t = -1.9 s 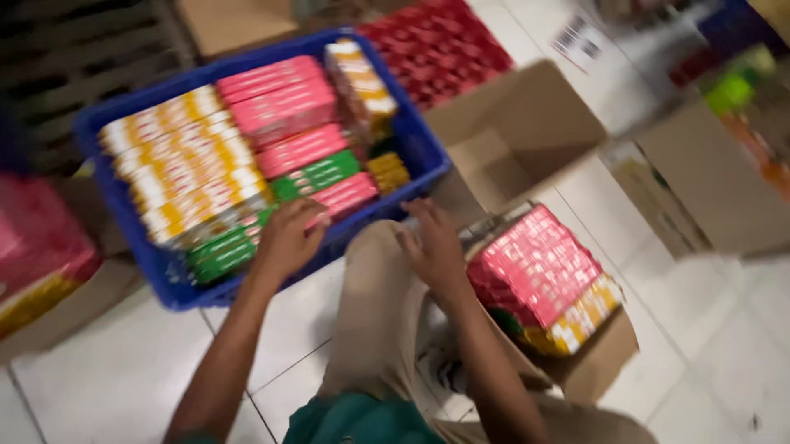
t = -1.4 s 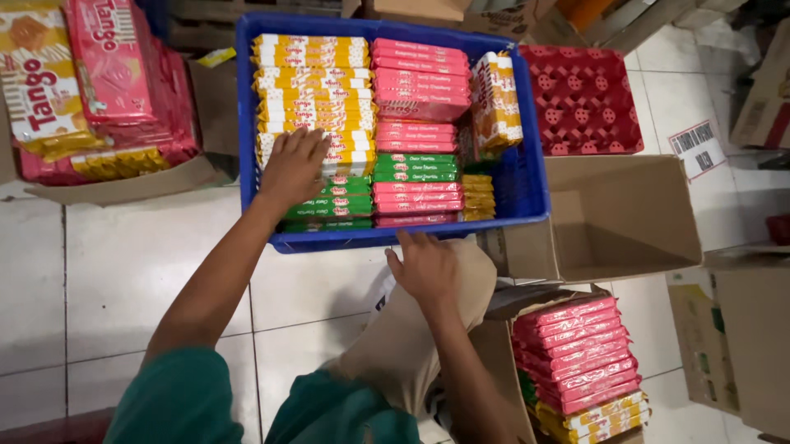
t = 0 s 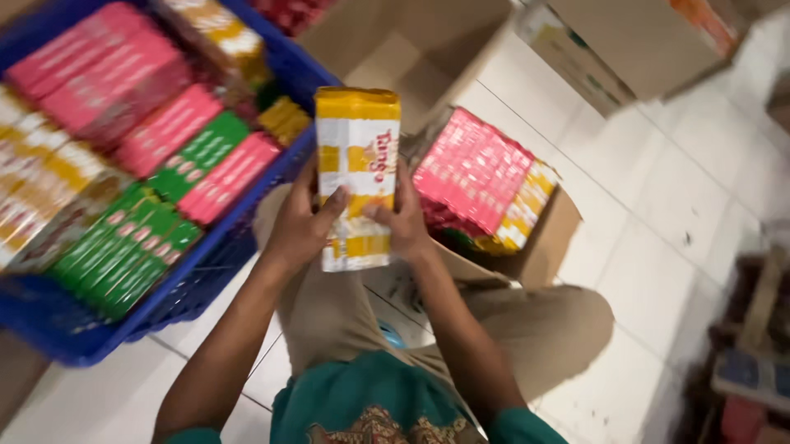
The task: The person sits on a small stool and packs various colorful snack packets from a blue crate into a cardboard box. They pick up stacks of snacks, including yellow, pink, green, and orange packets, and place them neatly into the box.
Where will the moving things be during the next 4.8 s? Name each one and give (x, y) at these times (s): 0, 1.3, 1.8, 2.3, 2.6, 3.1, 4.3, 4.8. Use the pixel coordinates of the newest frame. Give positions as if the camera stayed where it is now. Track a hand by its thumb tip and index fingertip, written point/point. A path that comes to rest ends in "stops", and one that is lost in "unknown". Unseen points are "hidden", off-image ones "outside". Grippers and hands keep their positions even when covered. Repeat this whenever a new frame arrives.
stack of yellow Tango wafer packets: (358, 178) (455, 136) stops
stack of yellow Tango wafer packets: (44, 212) (44, 212) (44, 212) (44, 212) (44, 212) (44, 212) (61, 219) (57, 122)
left hand: (351, 189)/(336, 152) (414, 218)/(394, 184) (419, 218)/(396, 186) (423, 223)/(395, 186) (419, 225)/(395, 175) (212, 233)/(216, 224) (93, 215)/(35, 174) (73, 156)/outside
right hand: (364, 209)/(384, 149) (437, 124)/(457, 101) (439, 131)/(458, 104) (438, 125)/(457, 100) (428, 127)/(447, 98) (249, 232)/(237, 214) (220, 231)/(219, 212) (226, 237)/(227, 205)

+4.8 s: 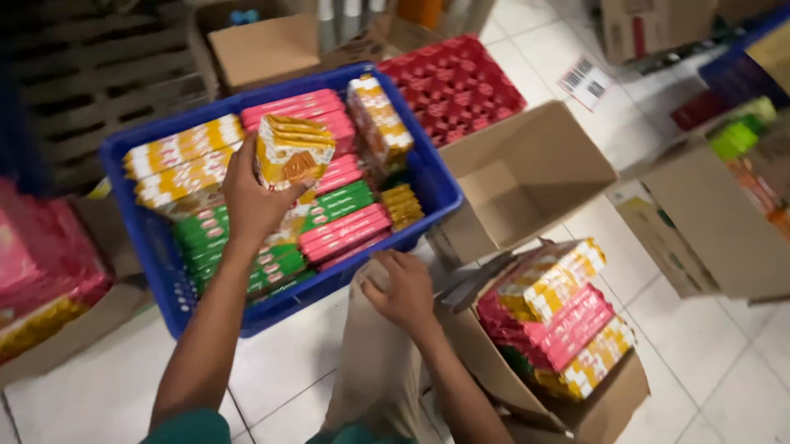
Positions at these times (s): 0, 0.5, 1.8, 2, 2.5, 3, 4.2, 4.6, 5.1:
stack of yellow Tango wafer packets: (294, 155) (530, 282) (594, 298) (590, 297) stops
stack of yellow Tango wafer packets: (185, 180) (185, 180) (185, 180) (185, 180) (185, 180) (185, 180) (207, 180) (202, 149) (370, 204)
left hand: (307, 184)/(253, 131) (557, 281)/(536, 242) (527, 300)/(494, 295) (526, 304)/(495, 295) (514, 299)/(506, 280) (305, 206)/(299, 189) (239, 190)/(212, 150) (223, 167)/(173, 129) (389, 210)/(368, 185)
right hand: (359, 280)/(371, 256) (521, 316)/(596, 258) (575, 265)/(605, 264) (575, 265)/(599, 265) (557, 268)/(599, 255) (369, 286)/(374, 248) (365, 272)/(374, 253) (370, 281)/(379, 261) (407, 313)/(416, 279)

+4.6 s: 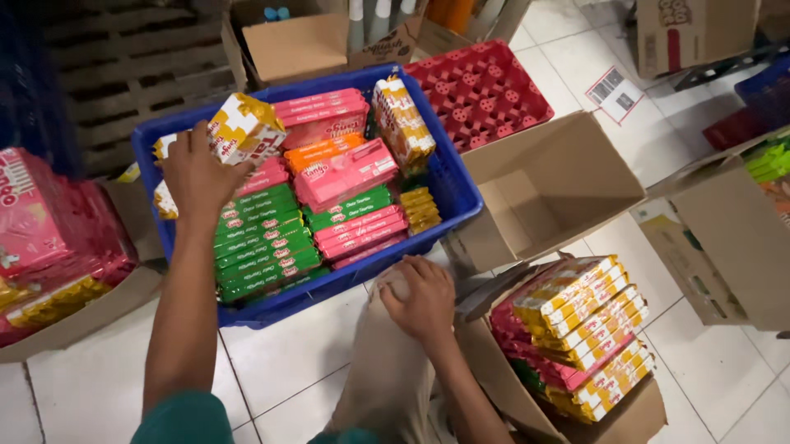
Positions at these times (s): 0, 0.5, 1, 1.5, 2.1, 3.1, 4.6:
stack of yellow Tango wafer packets: (228, 146) (393, 212) (587, 353) (652, 379) (642, 354) (634, 356) (634, 356)
stack of pink wafer packets: (348, 174) (348, 174) (348, 174) (348, 174) (348, 174) (348, 174) (465, 215)
left hand: (248, 164)/(203, 124) (411, 218)/(392, 192) (618, 344)/(600, 327) (522, 300)/(494, 286) (542, 313)/(509, 300) (497, 260)/(501, 244) (481, 218)/(465, 175)
right hand: (384, 287)/(395, 267) (420, 322)/(432, 288) (590, 380)/(662, 344) (678, 384)/(724, 383) (631, 318)/(663, 322) (518, 290)/(534, 270) (492, 286)/(541, 238)

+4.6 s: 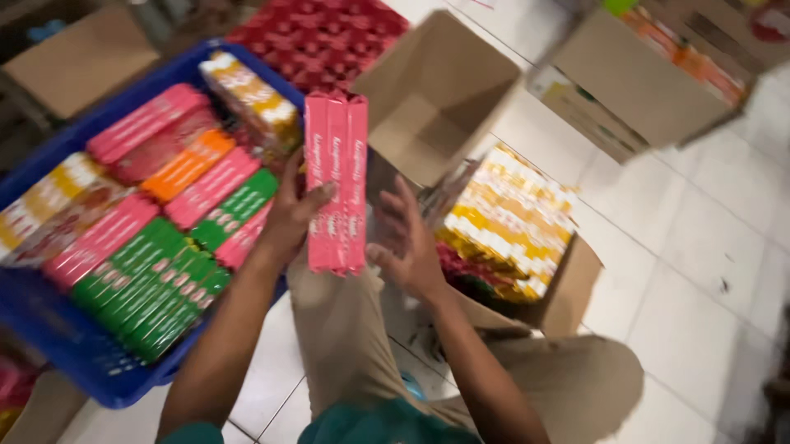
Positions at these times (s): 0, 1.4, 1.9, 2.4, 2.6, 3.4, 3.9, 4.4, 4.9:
stack of pink wafer packets: (337, 183) (584, 246) stops
cardboard box of snack packets: (509, 257) (509, 257) (496, 264) (515, 261) (526, 260) (538, 242) (565, 227) (592, 206) (605, 203)
left hand: (334, 185)/(309, 145) (459, 251)/(426, 241) (432, 272)/(414, 252) (428, 255)/(428, 258) (446, 241)/(440, 250) (455, 226)/(457, 239) (485, 214)/(474, 218) (518, 184)/(501, 192) (537, 184)/(511, 195)
right hand: (363, 251)/(402, 179) (589, 238)/(607, 225) (584, 287)/(600, 295) (613, 302)/(625, 319) (582, 297)/(604, 293) (578, 282)/(616, 267) (634, 269)/(647, 254) (663, 240)/(678, 228) (675, 241)/(686, 231)

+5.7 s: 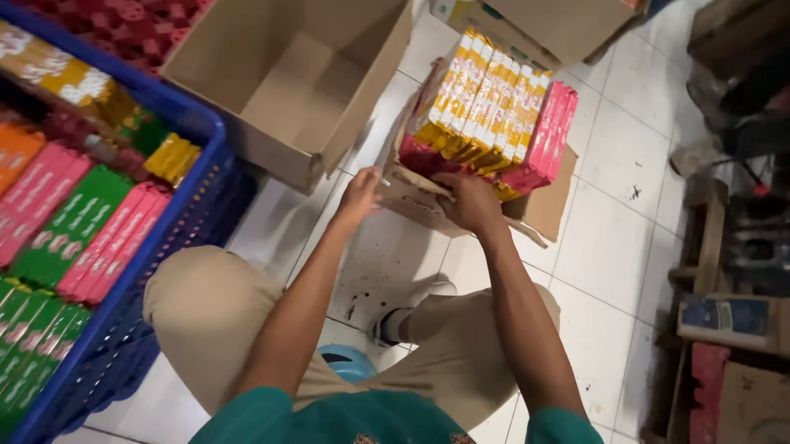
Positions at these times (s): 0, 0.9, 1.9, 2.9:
cardboard box of snack packets: (479, 160) (481, 149) (516, 179) (510, 175)
left hand: (378, 172)/(378, 168) (418, 171)/(406, 140) (446, 188)/(429, 157) (327, 168)/(329, 156)
right hand: (435, 199)/(432, 178) (513, 209)/(519, 205) (546, 241)/(590, 215) (397, 195)/(390, 163)

